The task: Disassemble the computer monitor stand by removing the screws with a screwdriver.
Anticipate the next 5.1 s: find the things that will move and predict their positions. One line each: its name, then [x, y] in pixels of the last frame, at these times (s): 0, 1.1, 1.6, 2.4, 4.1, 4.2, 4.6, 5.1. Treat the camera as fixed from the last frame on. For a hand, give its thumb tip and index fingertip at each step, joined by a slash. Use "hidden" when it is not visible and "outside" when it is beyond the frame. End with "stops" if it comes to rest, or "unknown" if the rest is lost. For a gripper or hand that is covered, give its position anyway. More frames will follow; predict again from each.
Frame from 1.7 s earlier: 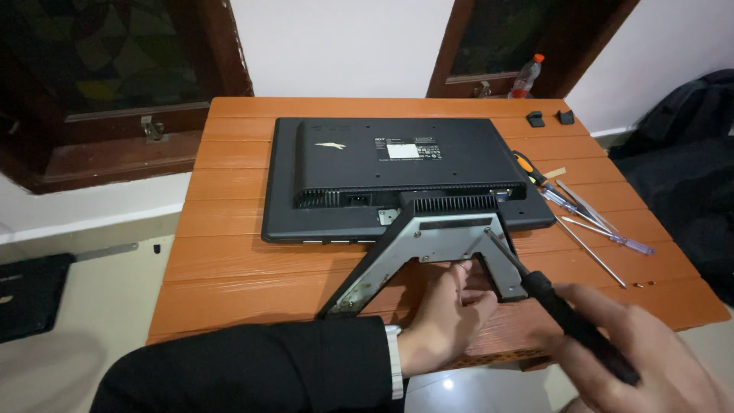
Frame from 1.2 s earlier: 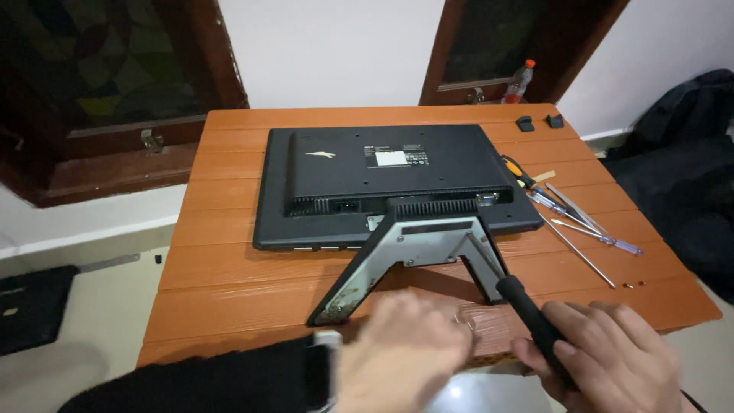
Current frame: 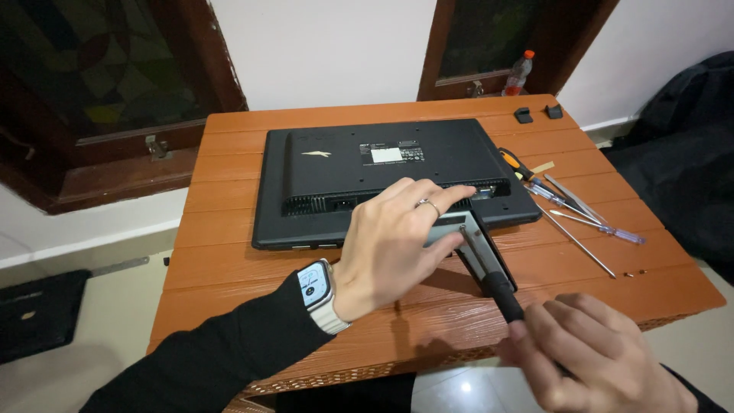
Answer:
black-handled screwdriver: [497, 286] [512, 272] [510, 279] [517, 274] [538, 264] [538, 269] [526, 288] [530, 282]
left hand: [460, 234]/[468, 187] [448, 220]/[485, 233] [472, 236]/[469, 210] [471, 233]/[484, 231] [478, 238]/[497, 215] [481, 241]/[501, 215] [485, 242]/[507, 194] [487, 242]/[510, 198]
right hand: [505, 344]/[521, 340] [534, 329]/[546, 294] [524, 338]/[533, 318] [543, 347]/[544, 296] [578, 284]/[581, 286] [564, 320]/[570, 336] [535, 359]/[569, 369] [552, 366]/[601, 363]

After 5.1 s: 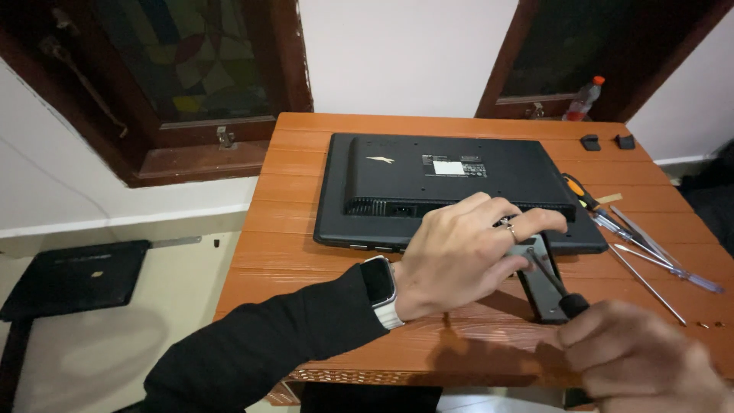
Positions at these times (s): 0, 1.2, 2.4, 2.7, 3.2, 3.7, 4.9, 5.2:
black-handled screwdriver: [573, 306] [632, 338] [640, 332] [636, 334] [631, 340] [614, 330] [608, 321] [611, 325]
left hand: [529, 262]/[561, 220] [624, 198]/[570, 239] [616, 184]/[619, 228] [613, 184]/[620, 227] [614, 186]/[621, 226] [620, 191]/[628, 221] [639, 213]/[640, 221] [642, 210]/[641, 222]
right hand: [591, 394]/[645, 402] [646, 351]/[655, 391] [627, 347]/[647, 371] [621, 389]/[652, 368] [616, 367]/[660, 380] [609, 319]/[621, 383] [636, 331]/[662, 356] [624, 322]/[661, 355]

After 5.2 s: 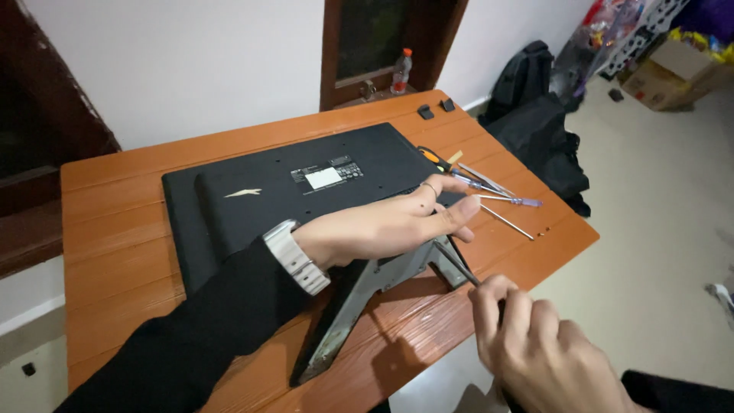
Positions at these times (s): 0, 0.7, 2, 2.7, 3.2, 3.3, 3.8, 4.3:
black-handled screwdriver: [481, 288] [499, 279] [497, 287] [500, 286] [497, 286] [500, 286] [503, 283] [498, 289]
left hand: [477, 200]/[472, 193] [456, 151]/[472, 213] [477, 178]/[494, 222] [477, 180]/[494, 223] [480, 183]/[495, 221] [479, 182]/[498, 220] [486, 179]/[512, 215] [494, 175]/[522, 213]
right hand: [489, 282]/[518, 297] [516, 310]/[521, 293] [508, 311]/[525, 300] [508, 315]/[520, 304] [511, 304]/[512, 307] [503, 311]/[513, 296] [508, 302]/[543, 321] [498, 310]/[524, 320]

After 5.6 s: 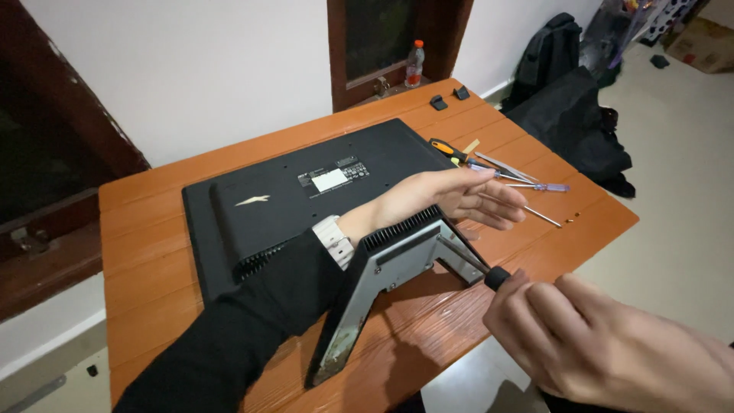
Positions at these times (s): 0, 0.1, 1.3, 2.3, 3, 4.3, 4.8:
black-handled screwdriver: [497, 279] [494, 281] [500, 264] [498, 271] [501, 271] [482, 296] [499, 294]
left hand: [490, 169]/[524, 202] [489, 169]/[521, 203] [481, 167]/[510, 198] [492, 170]/[514, 201] [489, 173]/[509, 201] [489, 176]/[513, 208] [495, 179]/[530, 216]
right hand: [506, 342]/[518, 284] [509, 339]/[511, 283] [531, 269]/[541, 292] [559, 339]/[595, 331] [594, 298]/[545, 311] [540, 333]/[531, 352] [537, 355]/[557, 360]

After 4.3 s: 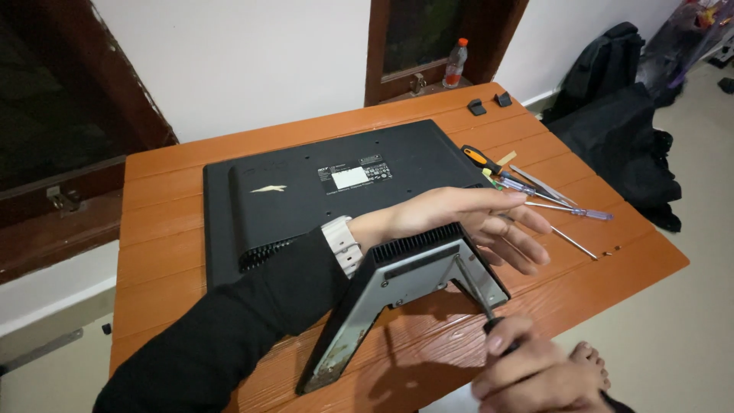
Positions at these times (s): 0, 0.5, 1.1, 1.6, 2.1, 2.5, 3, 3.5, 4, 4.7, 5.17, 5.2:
black-handled screwdriver: [497, 327] [516, 330] [513, 319] [499, 310] [513, 317] [527, 311] [532, 314] [515, 327] [523, 316] [529, 312] stops
left hand: [523, 196]/[546, 235] [529, 201]/[565, 247] [530, 198]/[564, 247] [525, 205]/[554, 246] [523, 201]/[547, 239] [528, 194]/[556, 237] [533, 193]/[566, 241] stops
right hand: [558, 382]/[545, 399] [552, 410]/outside [545, 411]/[565, 406] [562, 397]/[555, 389] [554, 381]/[545, 336] [542, 343]/[571, 351] [554, 346]/[574, 386] [529, 375]/[548, 345] [536, 367]/[566, 370] [582, 338]/[577, 348] [560, 355]/[571, 368] [564, 351]/[574, 355]

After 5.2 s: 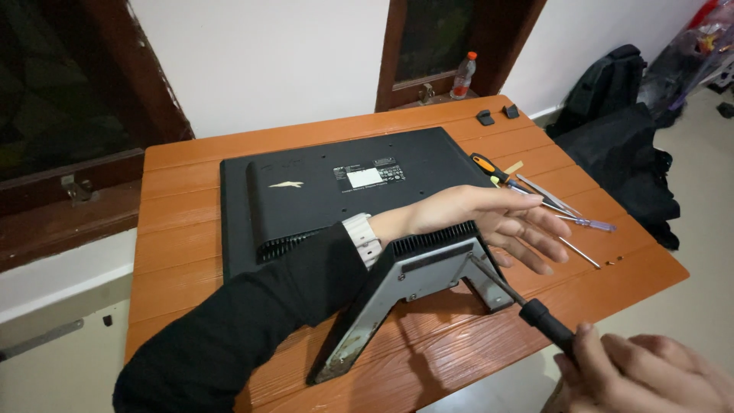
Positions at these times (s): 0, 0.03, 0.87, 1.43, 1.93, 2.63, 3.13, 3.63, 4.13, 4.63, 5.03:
black-handled screwdriver: [534, 313] [537, 311] [532, 309] [534, 311] [528, 316] [516, 325] [518, 325] [523, 326] [522, 324] [528, 317] [535, 313]
left hand: [540, 197]/[568, 239] [540, 197]/[568, 239] [529, 199]/[554, 236] [533, 200]/[558, 237] [536, 199]/[561, 237] [535, 199]/[561, 238] [537, 202]/[568, 238] [533, 203]/[562, 236] [529, 203]/[555, 234] [528, 200]/[551, 231] [535, 198]/[557, 233]
right hand: [561, 354]/[572, 366] [566, 350]/[575, 354] [575, 372]/[564, 322] [574, 361]/[588, 328] [573, 345]/[559, 355] [521, 377]/[558, 341] [513, 378]/[553, 351] [516, 372]/[566, 368] [517, 379]/[556, 356] [535, 367]/[548, 354] [565, 349]/[545, 347]

